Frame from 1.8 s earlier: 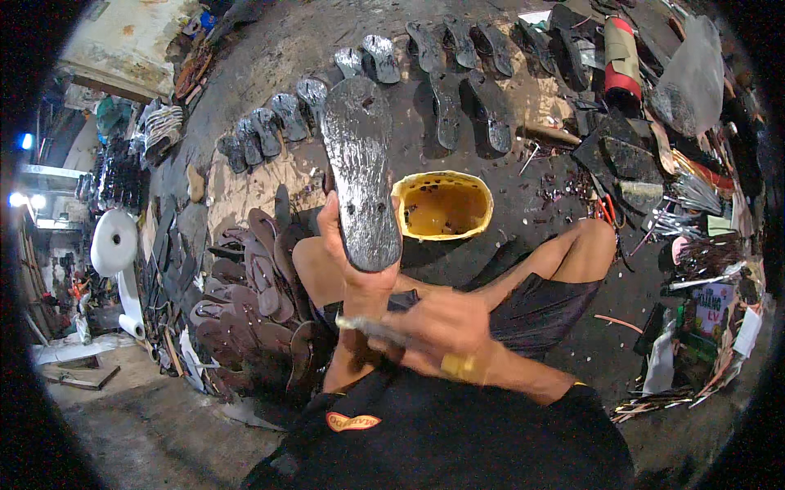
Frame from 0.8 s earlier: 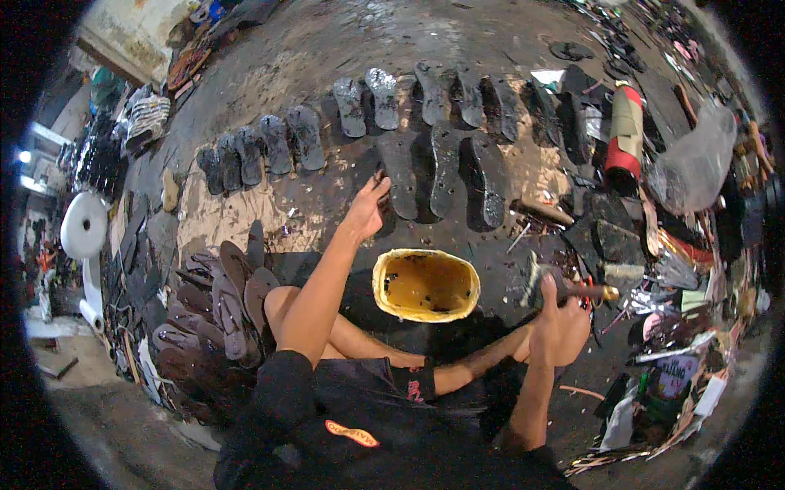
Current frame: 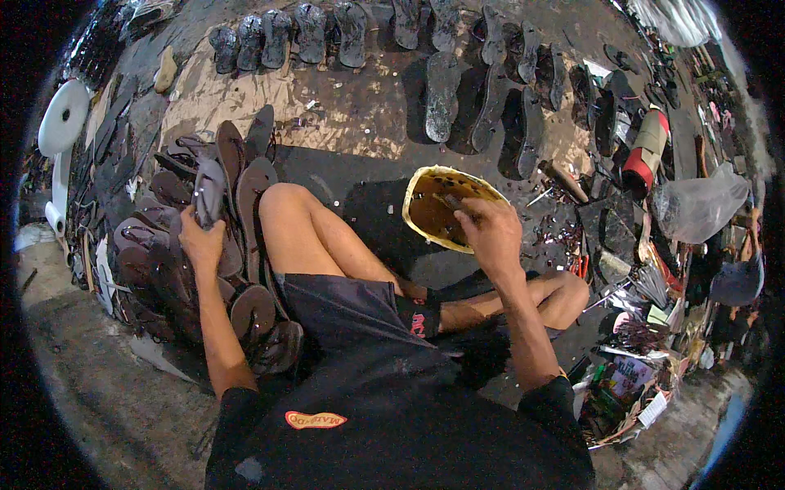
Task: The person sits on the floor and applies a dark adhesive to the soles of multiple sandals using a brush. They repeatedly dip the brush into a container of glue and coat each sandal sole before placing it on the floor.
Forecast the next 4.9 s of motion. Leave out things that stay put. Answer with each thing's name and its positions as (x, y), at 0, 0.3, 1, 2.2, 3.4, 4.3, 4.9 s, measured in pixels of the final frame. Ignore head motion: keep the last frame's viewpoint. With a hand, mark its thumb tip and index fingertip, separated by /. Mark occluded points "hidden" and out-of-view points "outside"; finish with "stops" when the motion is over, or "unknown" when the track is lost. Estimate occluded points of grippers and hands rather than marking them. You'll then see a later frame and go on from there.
wooden-handled glue brush: (464, 208) (556, 220) (451, 192) (493, 217) (500, 269) (553, 236) (581, 240)
brown flip-flop with black sole: (210, 196) (266, 199) (388, 248) (436, 188) (441, 179) (362, 89) (388, 89)
left hand: (218, 224)/(192, 205) (261, 269)/(237, 226) (345, 254)/(381, 230) (386, 195)/(420, 178) (389, 186)/(430, 173) (324, 101)/(344, 83) (363, 118)/(346, 108)
right hand: (463, 214)/(471, 205) (553, 217)/(557, 217) (446, 203)/(468, 184) (439, 242)/(461, 230) (453, 263)/(479, 244) (528, 232)/(529, 230) (552, 241)/(569, 237)

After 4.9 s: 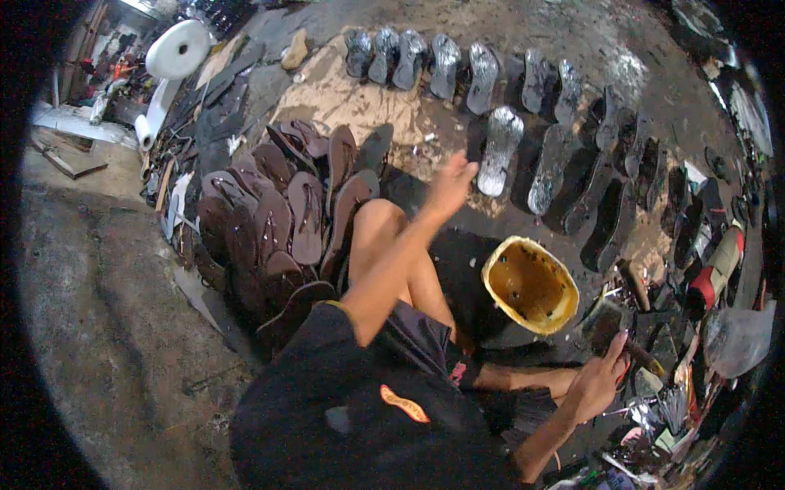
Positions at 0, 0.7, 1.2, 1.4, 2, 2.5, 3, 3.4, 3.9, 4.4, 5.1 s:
wooden-handled glue brush: (628, 347) (612, 312) (576, 328) (586, 330) (635, 325) (531, 336) (662, 298) (558, 310) (612, 317) (561, 335) (507, 367)
brown flip-flop with black sole: (350, 214) (350, 214) (365, 236) (391, 268) (427, 260) (472, 283) (496, 308) (525, 287) (536, 301) (560, 302) (572, 311)
left hand: (475, 169)/(461, 152) (312, 224)/(307, 213) (342, 265)/(341, 253) (355, 269)/(352, 259) (386, 268)/(422, 263) (408, 270)/(451, 267) (436, 291)/(474, 290) (474, 273)/(496, 253) (475, 266)/(508, 269) (477, 250)/(517, 252) (494, 245)/(527, 251)
right hand: (602, 340)/(619, 341) (612, 310)/(615, 305) (575, 324)/(587, 314) (588, 327)/(596, 324) (605, 320)/(627, 310) (492, 326)/(523, 313) (623, 285)/(636, 284) (525, 312)/(545, 302) (547, 315)/(560, 307) (519, 328)/(544, 319) (469, 372)/(494, 354)

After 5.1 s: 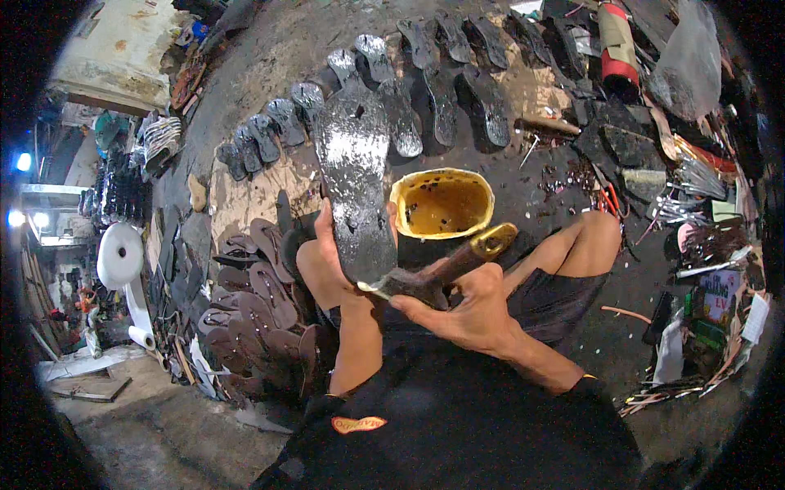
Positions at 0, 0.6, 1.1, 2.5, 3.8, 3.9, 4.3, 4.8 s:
wooden-handled glue brush: (435, 273) (482, 194) (547, 167) (551, 144) (410, 293) (451, 183) (455, 194) (442, 229)
brown flip-flop with black sole: (358, 186) (268, 179) (326, 159) stops
brown flip-flop with black sole: (269, 245) (269, 245) (269, 245) (332, 270) (380, 209) (392, 210) (383, 201) (375, 193)
left hand: (335, 201)/(362, 184) (264, 220)/(281, 192) (328, 166)/(325, 164) (339, 288)/(336, 267) (346, 226)/(374, 203) (343, 221)/(368, 199) (343, 208)/(356, 182) (334, 224)/(342, 194)
right hand: (405, 299)/(412, 271) (448, 200)/(460, 196) (523, 174)/(531, 172) (539, 145)/(544, 140) (392, 301)/(381, 293) (408, 217)/(418, 203) (405, 229)/(420, 206) (394, 267)/(404, 249)

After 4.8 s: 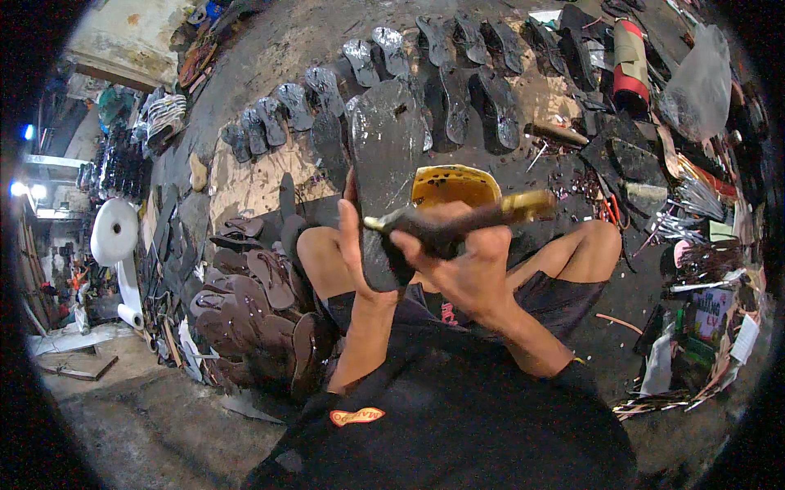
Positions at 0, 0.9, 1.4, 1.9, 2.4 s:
wooden-handled glue brush: (454, 223) (527, 125) (500, 153) (435, 210) (448, 172)
brown flip-flop with black sole: (385, 184) (418, 215) (412, 171) (414, 154) (390, 192)
left hand: (344, 210)/(353, 182) (375, 250)/(401, 202) (420, 230)/(392, 174) (412, 221)/(397, 173) (350, 214)/(378, 195)
right hand: (403, 257)/(415, 241) (475, 123)/(492, 132) (476, 183)/(474, 164) (432, 224)/(435, 197) (416, 191)/(430, 172)

